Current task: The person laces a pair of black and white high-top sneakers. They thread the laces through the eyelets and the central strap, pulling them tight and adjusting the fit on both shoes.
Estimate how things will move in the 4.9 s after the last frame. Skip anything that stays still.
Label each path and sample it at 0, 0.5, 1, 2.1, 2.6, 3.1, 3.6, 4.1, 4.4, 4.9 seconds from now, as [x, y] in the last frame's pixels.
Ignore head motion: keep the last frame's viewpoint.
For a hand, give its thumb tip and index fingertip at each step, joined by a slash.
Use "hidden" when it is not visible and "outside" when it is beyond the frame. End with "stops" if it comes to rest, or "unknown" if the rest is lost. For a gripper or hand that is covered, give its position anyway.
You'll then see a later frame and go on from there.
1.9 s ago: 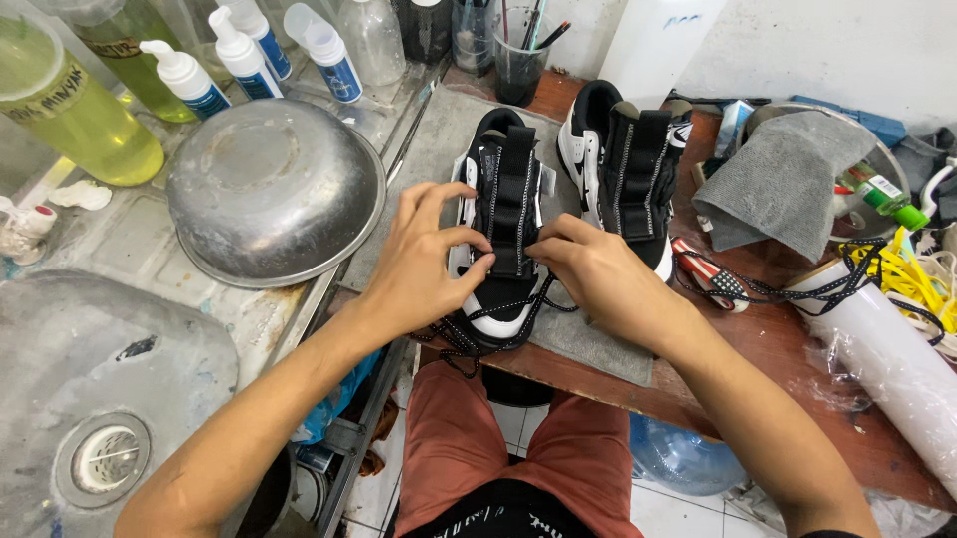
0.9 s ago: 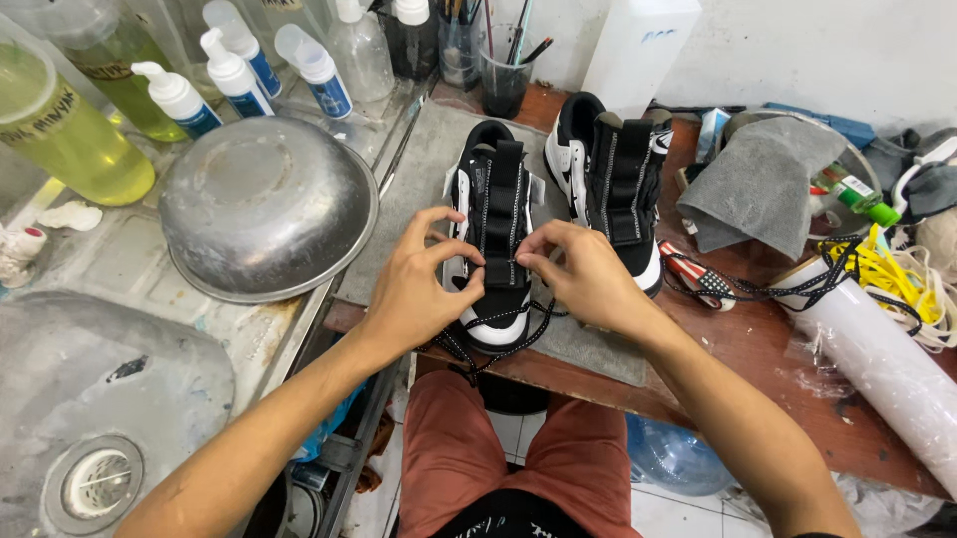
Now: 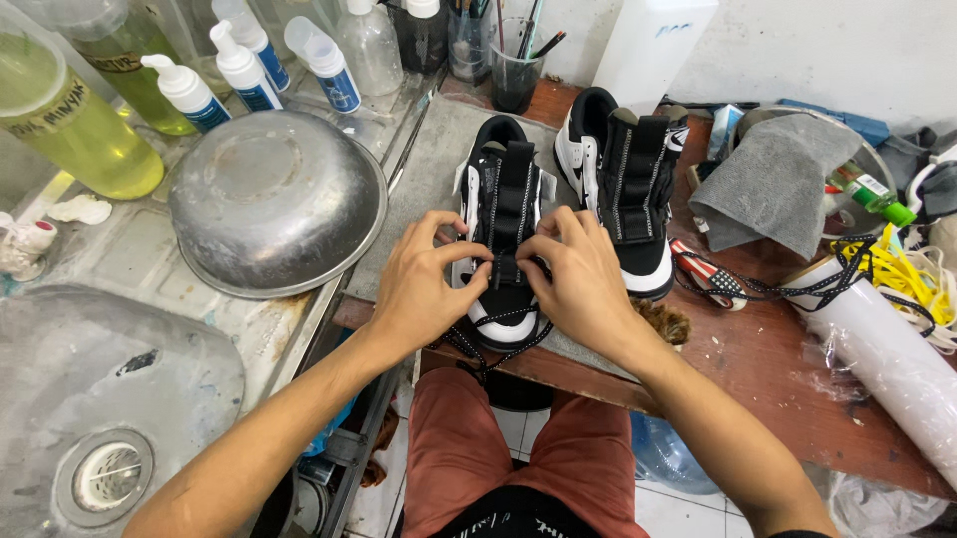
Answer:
left hand: [486, 268]/[484, 261] [487, 276]/[486, 262] [486, 277]/[488, 262] [494, 271]/[492, 263] [488, 271]/[487, 262] [487, 273]/[484, 268] [470, 248]/[469, 249] [476, 244]/[477, 238] [471, 243]/[472, 237] [471, 243]/[468, 234]
right hand: [522, 265]/[526, 260] [527, 269]/[531, 263] [526, 271]/[522, 263] [529, 243]/[535, 242] [528, 266]/[528, 261] [523, 270]/[522, 266] [527, 267]/[529, 245] [492, 243]/[488, 240] [533, 198]/[522, 195] [493, 258]/[489, 238]

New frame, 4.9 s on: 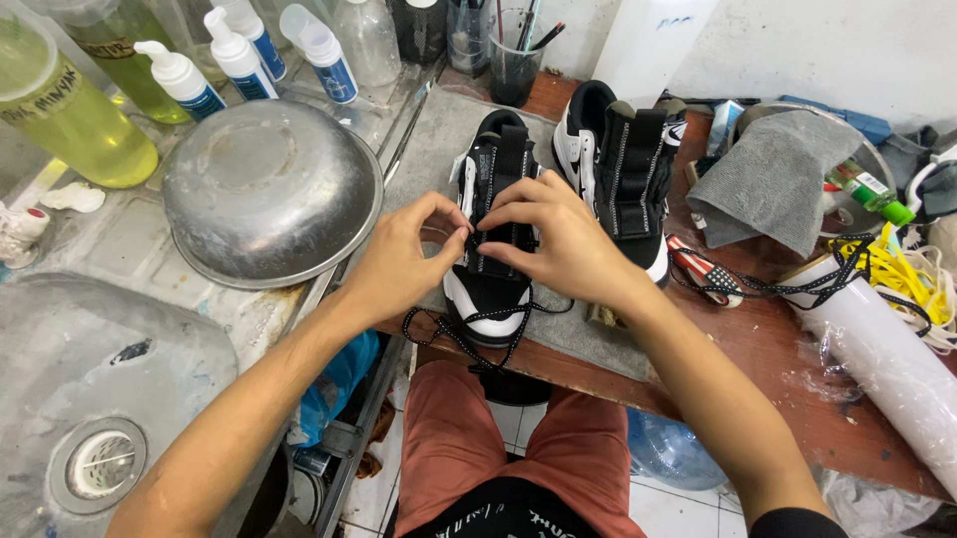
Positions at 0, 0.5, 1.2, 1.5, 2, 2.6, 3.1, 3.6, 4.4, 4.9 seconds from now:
left hand: [464, 234]/[461, 225] [466, 236]/[471, 223] [469, 236]/[474, 222] [467, 234]/[470, 223] [462, 239]/[477, 231] [460, 228]/[471, 224] [456, 238]/[473, 230] [456, 249]/[462, 245] [463, 257]/[486, 214] [495, 236]/[498, 231]
right hand: [485, 249]/[482, 229] [485, 237]/[484, 229] [486, 238]/[487, 233] [487, 235]/[490, 232] [481, 244]/[487, 240] [488, 239]/[482, 238] [497, 247]/[484, 252] [482, 251]/[477, 246] [519, 202]/[517, 202] [558, 148]/[550, 132]

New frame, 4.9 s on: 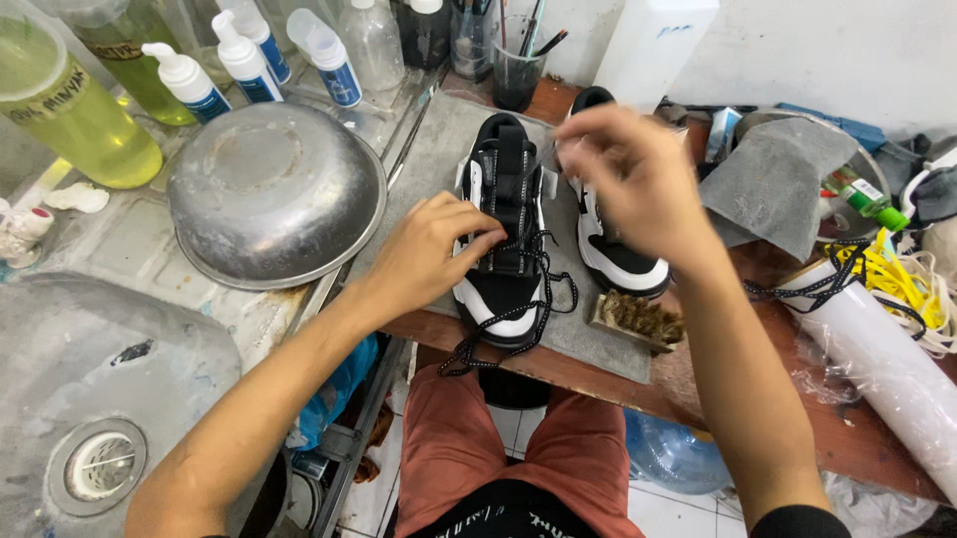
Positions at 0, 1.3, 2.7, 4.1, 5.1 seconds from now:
black and white sneaker: [501, 233] [513, 236] [513, 236] [512, 243] [530, 96]
black shoelace with white dots: [516, 305] [542, 278] [552, 258] [535, 282] [555, 298]
left hand: [500, 238]/[502, 234] [543, 182]/[554, 167] [571, 76]/[575, 59] [483, 159]/[477, 176] [524, 164]/[439, 1]
right hand: [564, 152]/[556, 137] [554, 156]/[559, 144] [580, 83]/[581, 76] [527, 187]/[521, 183] [554, 151]/[545, 159]

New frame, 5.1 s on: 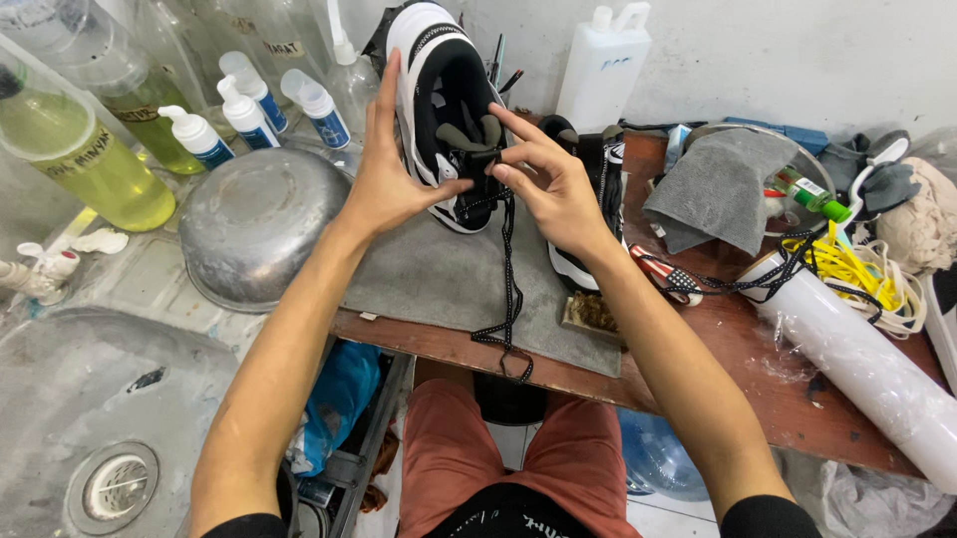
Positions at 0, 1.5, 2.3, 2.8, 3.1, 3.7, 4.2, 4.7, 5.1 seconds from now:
black and white sneaker: [452, 123] [500, 121] [504, 122] [511, 123] [506, 123] [500, 112] [510, 151] [465, 253] [460, 245]
black shoelace with white dots: [508, 291] [523, 259] [511, 241] [508, 259] [545, 222] [507, 271] [569, 242] [498, 179] [484, 194]
left hand: [476, 181]/[390, 57] [477, 71]/[483, 18] [482, 73]/[487, 19] [494, 82]/[525, 21] [477, 86]/[510, 31] [483, 83]/[515, 31] [501, 69]/[529, 14] [451, 161]/[464, 143] [474, 213]/[478, 213]
right hand: [494, 167]/[489, 174] [547, 342]/[567, 348] [508, 282]/[533, 300] [499, 323]/[530, 336] [574, 221]/[569, 233] [539, 279]/[528, 307] [651, 240]/[631, 267] [535, 72]/[558, 117] [487, 128]/[512, 120]

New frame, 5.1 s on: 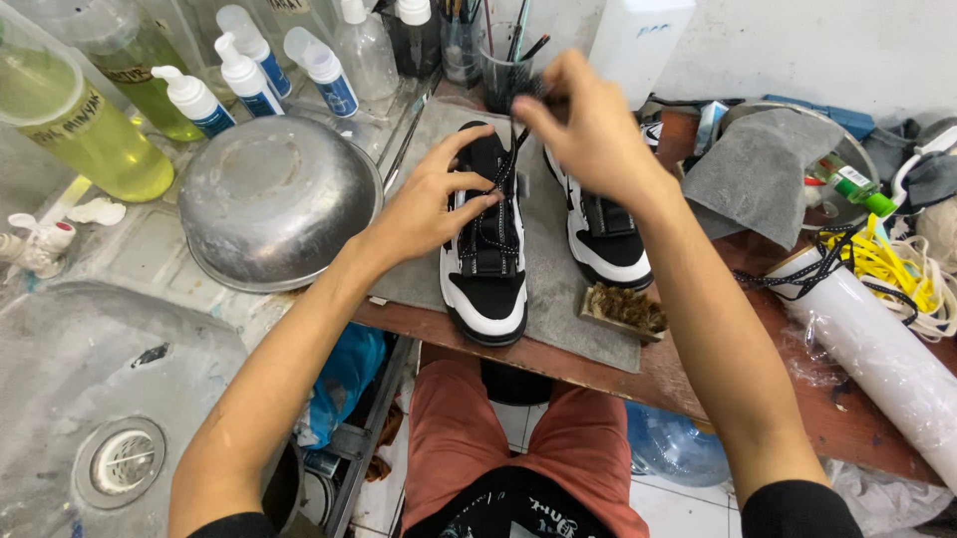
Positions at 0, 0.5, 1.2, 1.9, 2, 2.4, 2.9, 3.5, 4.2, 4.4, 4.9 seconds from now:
black shoelace with white dots: [508, 179] [491, 173] [495, 183] [529, 147] [527, 149] [516, 160] [529, 183] [508, 226] [546, 213] [541, 202] [522, 220]
left hand: [497, 200]/[500, 199] [486, 181]/[491, 169] [475, 158]/[478, 145] [518, 91]/[518, 62] [519, 88]/[522, 63] [527, 132]/[534, 69] [472, 104]/[464, 92] [280, 87]/[298, 58] [536, 193]/[544, 201] [510, 182]/[526, 169] [507, 203]/[522, 193]
right hand: [516, 106]/[545, 97] [495, 237]/[508, 232] [510, 191]/[514, 190] [536, 76]/[516, 110] [530, 79]/[522, 125] [536, 87]/[501, 111] [596, 78]/[580, 65] [868, 28]/[870, 9] [580, 170]/[564, 146] [647, 116]/[647, 99] [540, 197]/[525, 197]

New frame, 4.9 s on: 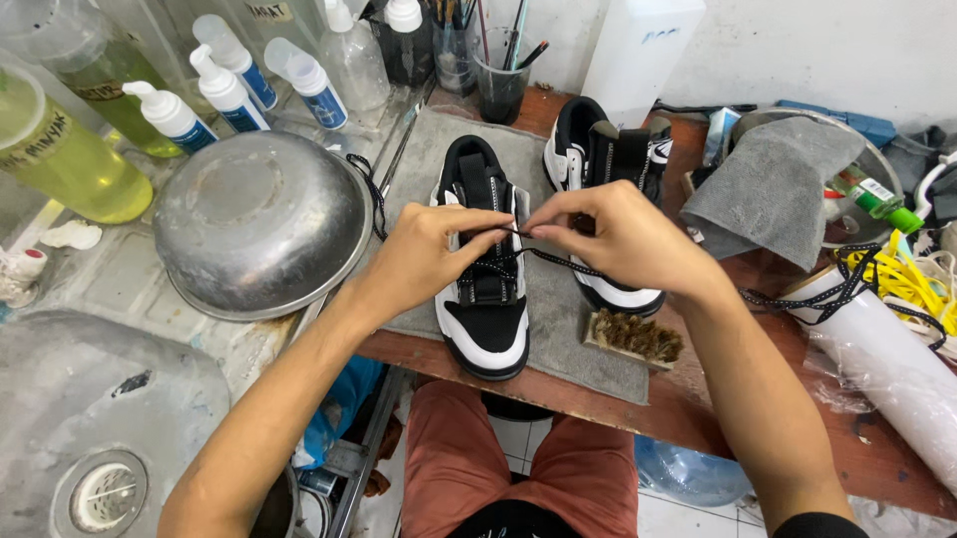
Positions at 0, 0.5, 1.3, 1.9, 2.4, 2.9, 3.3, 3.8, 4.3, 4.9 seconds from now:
black shoelace with white dots: [516, 251] [526, 253] [521, 268] [514, 275] [485, 275] [487, 267] [482, 269] [493, 263] [495, 258] [488, 267]
left hand: [500, 233]/[516, 221] [499, 266]/[511, 260] [502, 269]/[508, 261] [486, 256]/[483, 251] [469, 251]/[483, 220] [466, 266]/[469, 259] [438, 220]/[448, 220] [471, 264]/[480, 238] [468, 252]/[468, 246] [448, 251]/[447, 251]
right hand: [536, 227]/[519, 226] [540, 244]/[528, 237] [538, 256]/[526, 243] [518, 245]/[506, 244] [506, 286]/[506, 269] [516, 255]/[524, 249] [522, 238]/[536, 237] [514, 238]/[535, 242] [529, 201]/[563, 221] [536, 250]/[542, 231]

